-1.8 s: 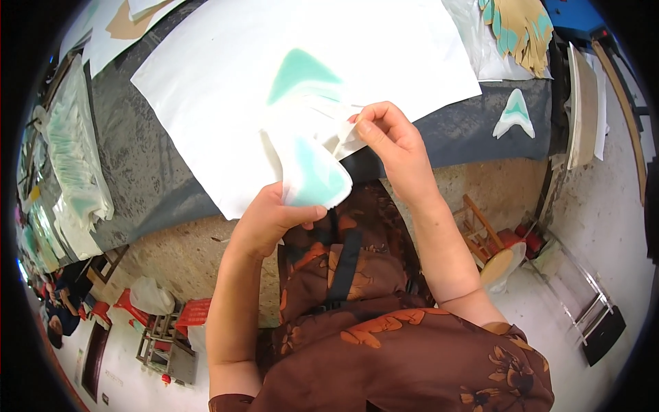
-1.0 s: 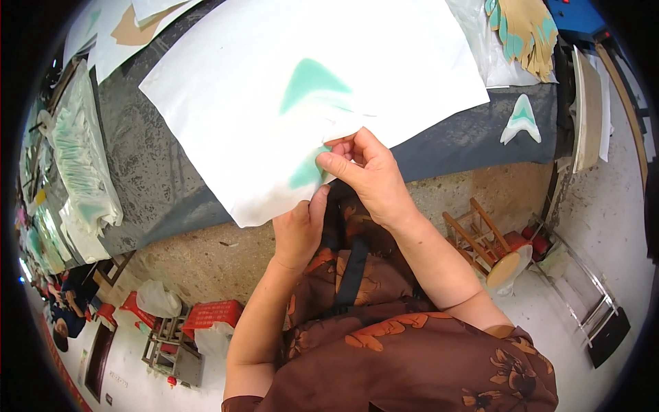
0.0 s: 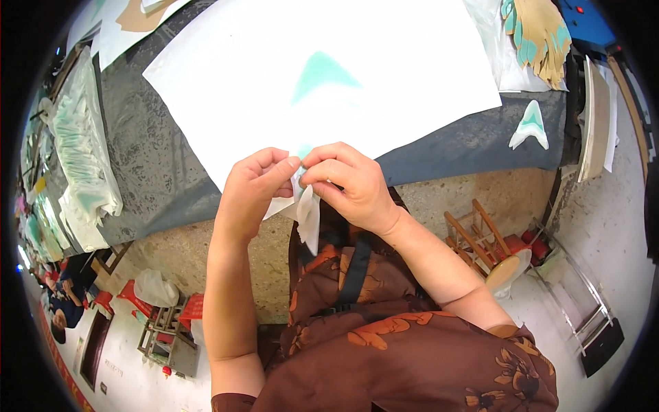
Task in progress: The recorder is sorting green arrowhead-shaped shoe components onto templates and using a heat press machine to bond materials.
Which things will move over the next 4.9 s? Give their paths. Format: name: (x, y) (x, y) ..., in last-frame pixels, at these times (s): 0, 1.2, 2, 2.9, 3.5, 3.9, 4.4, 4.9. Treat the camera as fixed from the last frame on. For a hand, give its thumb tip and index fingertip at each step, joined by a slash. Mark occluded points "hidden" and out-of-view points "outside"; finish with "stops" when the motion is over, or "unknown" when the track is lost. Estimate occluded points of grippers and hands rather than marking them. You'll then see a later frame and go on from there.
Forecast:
green arrowhead piece with translucent backing: (305, 185) (332, 191) (275, 187) (324, 85) (322, 98) (315, 116) (118, 219) (94, 199)
small stack of green arrowhead pieces: (324, 76) (324, 76) (324, 76) (324, 90) (323, 100) (312, 115) (118, 220) (94, 199)
small white paper scrap: hidden (335, 227) (378, 222) hidden hidden hidden hidden hidden
left hand: (297, 157)/(300, 168) (319, 167)/(320, 175) (256, 158)/(258, 168) (297, 86)/(294, 70) (308, 126)/(288, 110) (295, 134)/(288, 120) (111, 233)/(112, 225) (98, 203)/(84, 204)
right hand: (315, 183)/(311, 178) (354, 203)/(361, 209) (384, 216)/(384, 220) (382, 111)/(379, 100) (355, 98)/(360, 79) (340, 115)/(337, 103) (246, 157)/(244, 150) (212, 195)/(211, 188)

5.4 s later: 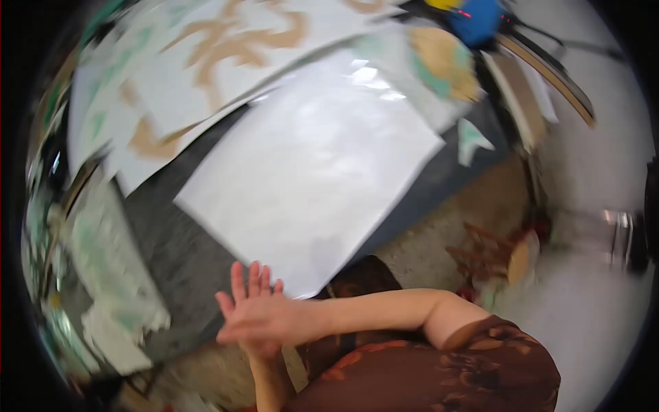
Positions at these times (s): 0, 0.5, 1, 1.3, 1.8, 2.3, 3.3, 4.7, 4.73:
large glossy white sheet: (312, 170) (312, 170) (312, 170) (312, 170) (303, 165) (295, 168) (329, 229) (559, 173) (559, 170)
left hand: (214, 295)/(234, 262) (437, 202)/(441, 179) (457, 182)/(457, 169) (428, 175)/(418, 166) (257, 276)/(248, 266) (276, 298)/(275, 296) (341, 350)/(328, 342) (553, 184)/(551, 178) (554, 179)/(551, 173)
right hand: (250, 338)/(231, 327) (460, 253)/(455, 203) (478, 214)/(471, 180) (440, 165)/(424, 166) (414, 180)/(409, 179) (405, 156)/(415, 161) (422, 232)/(418, 240) (566, 216)/(562, 213) (567, 212)/(563, 209)

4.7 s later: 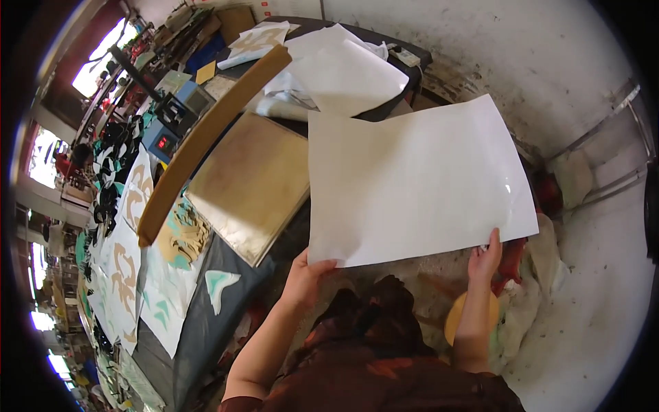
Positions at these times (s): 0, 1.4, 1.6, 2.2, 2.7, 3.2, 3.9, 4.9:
large glossy white sheet: (418, 185) (342, 74) (343, 83) (343, 83) hidden hidden hidden hidden
small white paper scrap: hidden hidden hidden hidden (249, 317) (206, 342) stops
left hand: (333, 264)/(333, 250) (338, 212)/(336, 211) (293, 269)/(294, 267) (261, 364)/(261, 359) (222, 352)/(223, 348) (174, 337)/(176, 332) (173, 255)/(166, 247) (176, 255)/(168, 245)
right hand: (498, 231)/(492, 225) (381, 61)/(384, 61) (361, 88)/(357, 86) (286, 318)/(286, 315) (235, 317)/(244, 315) (180, 275)/(179, 269) (180, 225)/(172, 219) (176, 228)/(171, 231)

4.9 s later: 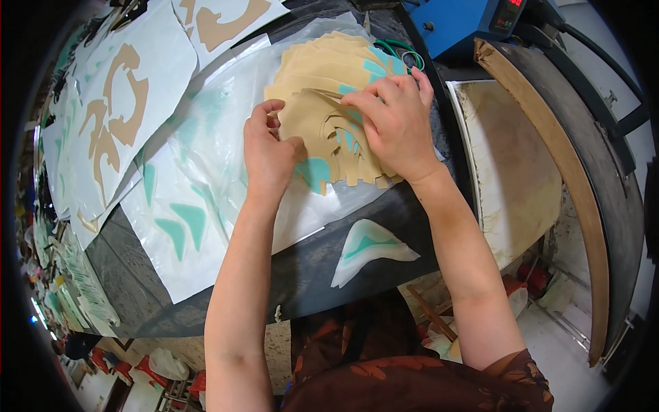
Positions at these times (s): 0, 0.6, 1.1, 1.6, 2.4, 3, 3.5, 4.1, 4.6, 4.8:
tan shoe upper with green patches: (307, 115) (309, 115) (319, 123) (355, 173) (495, 243) (511, 127) (498, 121) (483, 109) (480, 100) (488, 111)
left hand: (296, 143)/(282, 110) (302, 135)/(285, 112) (294, 134)/(293, 131) (304, 183)/(305, 179) (476, 247)/(471, 243) (489, 125)/(484, 116) (474, 117)/(473, 98) (474, 217)/(478, 214) (445, 224)/(450, 221) (423, 231)/(427, 227)
right hand: (367, 110)/(355, 108) (364, 113)/(362, 103) (388, 121)/(387, 110) (433, 172)/(424, 153) (526, 220)/(525, 204) (533, 129)/(535, 120) (521, 109)/(524, 99) (516, 99)/(519, 89) (512, 95)/(515, 85) (517, 102)/(520, 91)

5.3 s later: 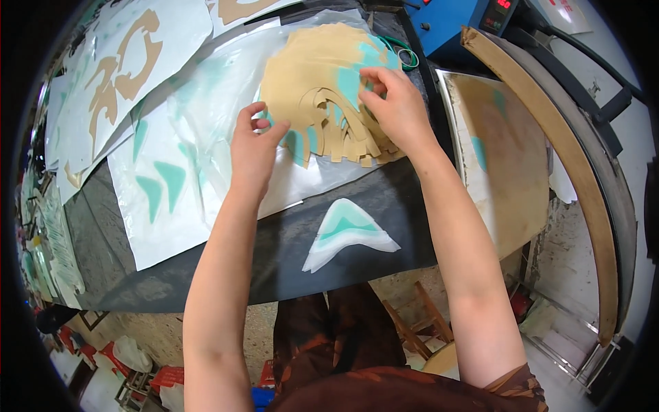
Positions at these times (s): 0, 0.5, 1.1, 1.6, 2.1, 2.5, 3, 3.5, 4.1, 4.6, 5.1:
tan shoe upper with green patches: (297, 85) (296, 93) (289, 124) (458, 254) (478, 250) (488, 248) (497, 246) (504, 243) (506, 241) (502, 245) (492, 245)
left hand: (286, 123)/(264, 109) (297, 121)/(266, 103) (254, 121)/(256, 109) (389, 254)/(388, 242) (533, 252)/(530, 244) (509, 250)/(508, 243) (508, 283)/(505, 278) (492, 263)/(489, 243) (499, 252)/(494, 238) (500, 222)/(493, 210) (488, 212)/(488, 196)
right hand: (367, 95)/(368, 79) (355, 95)/(359, 81) (328, 129)/(327, 117) (496, 258)/(494, 244) (565, 237)/(565, 225) (549, 203)/(545, 191) (538, 259)/(538, 242) (507, 249)/(507, 233) (525, 220)/(522, 208) (518, 238)/(519, 227) (494, 255)/(498, 237)

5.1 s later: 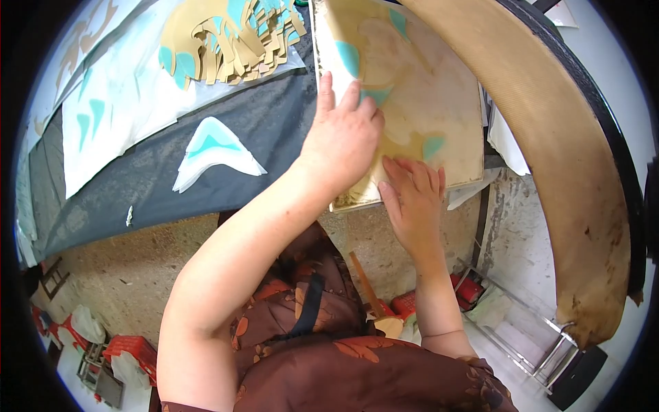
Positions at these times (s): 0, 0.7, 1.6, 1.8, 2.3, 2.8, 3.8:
tan shoe upper with green patches: (374, 170) (376, 158) (382, 156) stops
tan shoe upper with green patches: (180, 25) (180, 25) (180, 25) (180, 25) (191, 19) (174, 19) (451, 139)
left hand: (370, 129)/(372, 114) (360, 146)/(363, 123) (189, 59)/(187, 49) (167, 39)/(173, 40) (189, 23)/(189, 30) (168, 33)/(188, 25) (439, 120)/(433, 118)
right hand: (383, 187)/(388, 164) (411, 188)/(406, 168) (257, 131)/(253, 108) (211, 59)/(214, 45) (247, 10)/(250, 0) (224, 29)/(223, 4) (468, 165)/(461, 158)

